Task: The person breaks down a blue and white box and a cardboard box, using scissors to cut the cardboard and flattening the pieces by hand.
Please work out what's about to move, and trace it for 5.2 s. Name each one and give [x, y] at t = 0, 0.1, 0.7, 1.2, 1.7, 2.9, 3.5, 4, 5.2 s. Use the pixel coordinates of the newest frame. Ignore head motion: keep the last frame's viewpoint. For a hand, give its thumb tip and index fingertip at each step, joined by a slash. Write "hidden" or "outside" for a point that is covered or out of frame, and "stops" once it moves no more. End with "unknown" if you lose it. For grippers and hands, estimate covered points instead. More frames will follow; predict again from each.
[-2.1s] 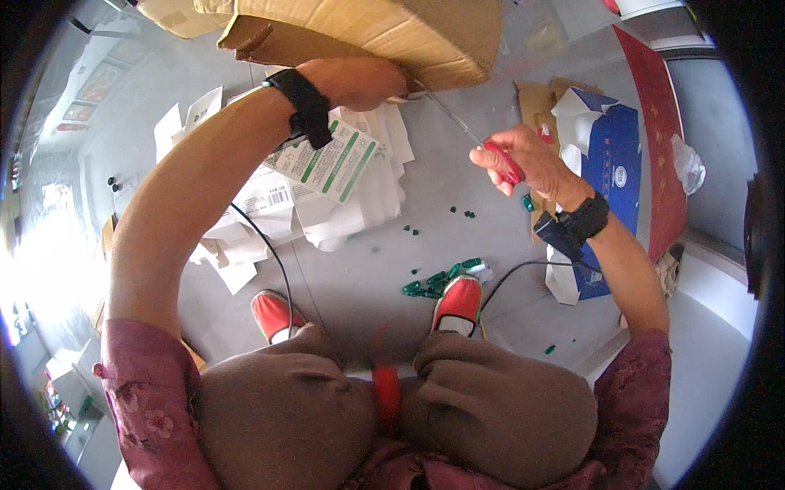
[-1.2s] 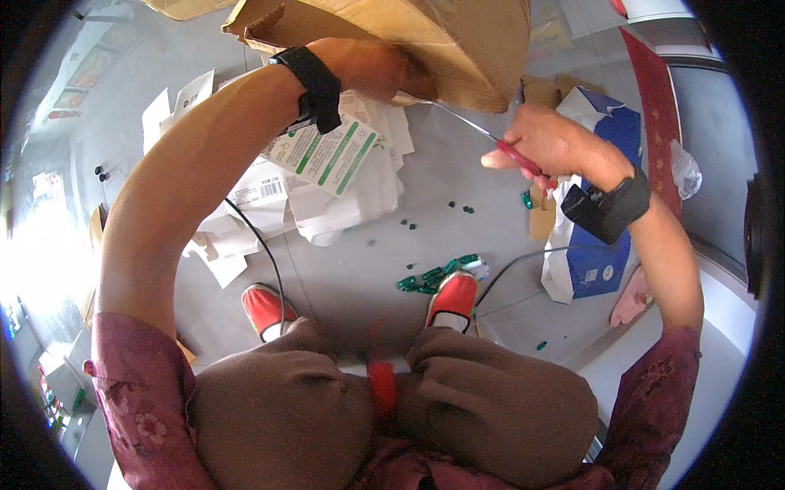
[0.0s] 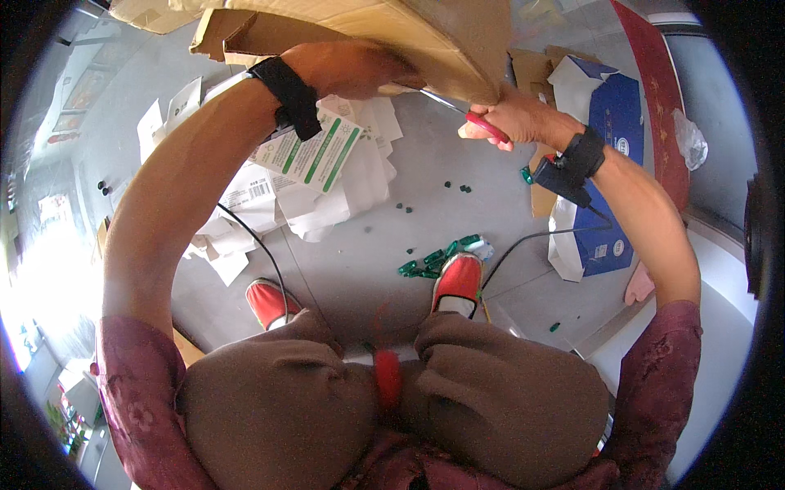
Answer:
large open brown cardboard box: [399, 34] [392, 30] [385, 22] outside outside outside [487, 6] [493, 17] [499, 30]
red-handled scissors: [467, 115] [466, 112] [475, 113] [506, 132] [533, 178] stops
left hand: [392, 81]/[420, 75] [394, 78]/[422, 67] [346, 79]/[376, 78] [337, 64]/[341, 68] [362, 59]/[375, 48] [373, 133]/[381, 114] [393, 114]/[402, 100] [404, 142]/[424, 111] [392, 173]/[413, 139]
right hand: [457, 138]/[483, 137] [460, 132]/[483, 137] [473, 116]/[475, 138] [507, 154]/[513, 126] [442, 49]/[412, 20] [476, 103]/[450, 17] [537, 128]/[540, 126] [541, 167]/[541, 152] [584, 110]/[580, 112]

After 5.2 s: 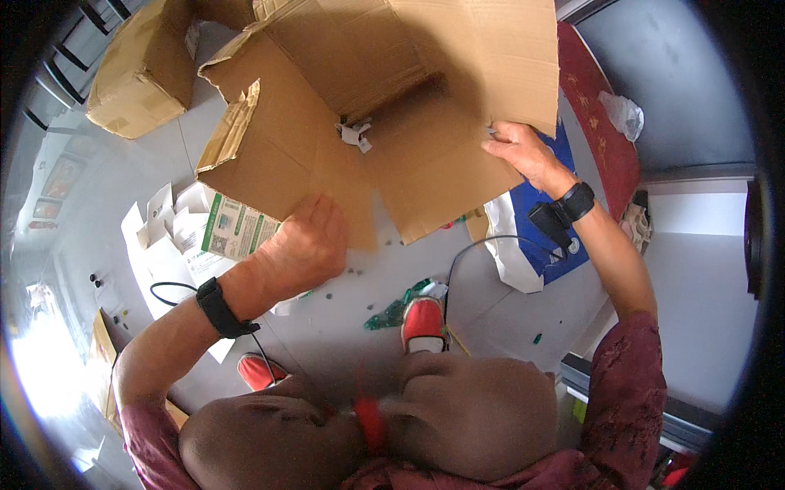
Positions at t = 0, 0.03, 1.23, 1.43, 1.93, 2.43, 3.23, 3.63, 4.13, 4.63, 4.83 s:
large open brown cardboard box: [386, 104] [387, 106] [346, 116] [339, 118] [361, 90] [331, 78] [349, 28] [346, 5] outside [329, 19] [327, 23]
red-handled scissors: [449, 224] [449, 224] [449, 224] [449, 224] [449, 224] [449, 224] [449, 224] [449, 224] [449, 224] [449, 224] [426, 186]
left hand: [325, 248]/[335, 217] [325, 249]/[335, 219] [263, 237]/[301, 229] [250, 230]/[276, 214] [257, 171]/[261, 160] [448, 197]/[450, 146] [324, 25]/[330, 28] outside outside [339, 85]/[369, 98] [345, 92]/[367, 106]
right hand: [483, 142]/[483, 145] [483, 144]/[481, 144] [461, 141]/[453, 125] [454, 143]/[448, 119] [474, 111]/[464, 100] [416, 132]/[429, 99] [400, 102]/[394, 73] [436, 208]/[436, 195] [432, 199]/[432, 190] [418, 202]/[420, 189] [401, 211]/[415, 181]

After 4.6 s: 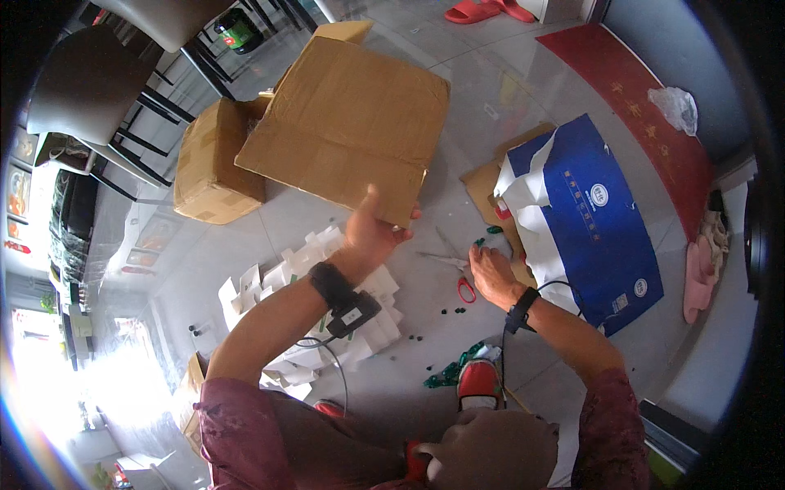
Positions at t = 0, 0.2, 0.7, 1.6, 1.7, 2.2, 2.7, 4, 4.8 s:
large open brown cardboard box: [350, 125] [349, 128] [390, 131] [420, 115] [431, 110] [462, 154] [432, 145] [444, 186] [470, 211]
red-handled scissors: [461, 268] [461, 262] [457, 271] [492, 280] [517, 279] [515, 251] [511, 219] [502, 333] [511, 348]
left hand: [372, 183]/[403, 187] [378, 188]/[403, 194] [417, 233]/[420, 244] [381, 233]/[380, 199] [366, 208]/[364, 171] [460, 264]/[461, 227] [373, 211]/[389, 193] [467, 290]/[469, 286] [479, 301]/[512, 271]
right hand: [476, 268]/[476, 255] [460, 279]/[471, 249] [466, 281]/[468, 265] [482, 291]/[484, 273] [505, 289]/[509, 272] [524, 203]/[524, 186] [510, 214]/[506, 225] [505, 337]/[499, 328] [502, 365]/[505, 349]

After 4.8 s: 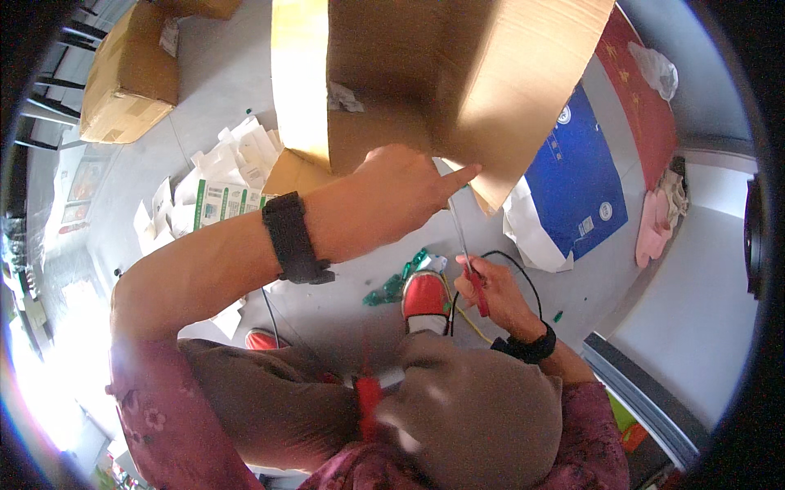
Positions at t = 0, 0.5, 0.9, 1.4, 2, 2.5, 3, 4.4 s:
large open brown cardboard box: [423, 88] [435, 109] [429, 115] [415, 121] [429, 118] [433, 125] [436, 132] [438, 136]
red-handled scissors: [469, 262] [453, 223] [459, 219] [454, 209] [470, 207] [473, 217] [466, 221] [445, 186]
left hand: [431, 200]/[474, 166] [435, 216]/[483, 182] [437, 225]/[471, 185] [440, 233]/[467, 200] [443, 227]/[475, 197] [433, 231]/[431, 229] [425, 245]/[424, 242] [426, 251]/[425, 248]
right hand: [455, 281]/[456, 263] [439, 228]/[449, 231] [450, 228]/[459, 228] [455, 223]/[459, 215] [465, 222]/[466, 218] [472, 218]/[469, 221] [457, 223]/[465, 228] [438, 214]/[449, 229]

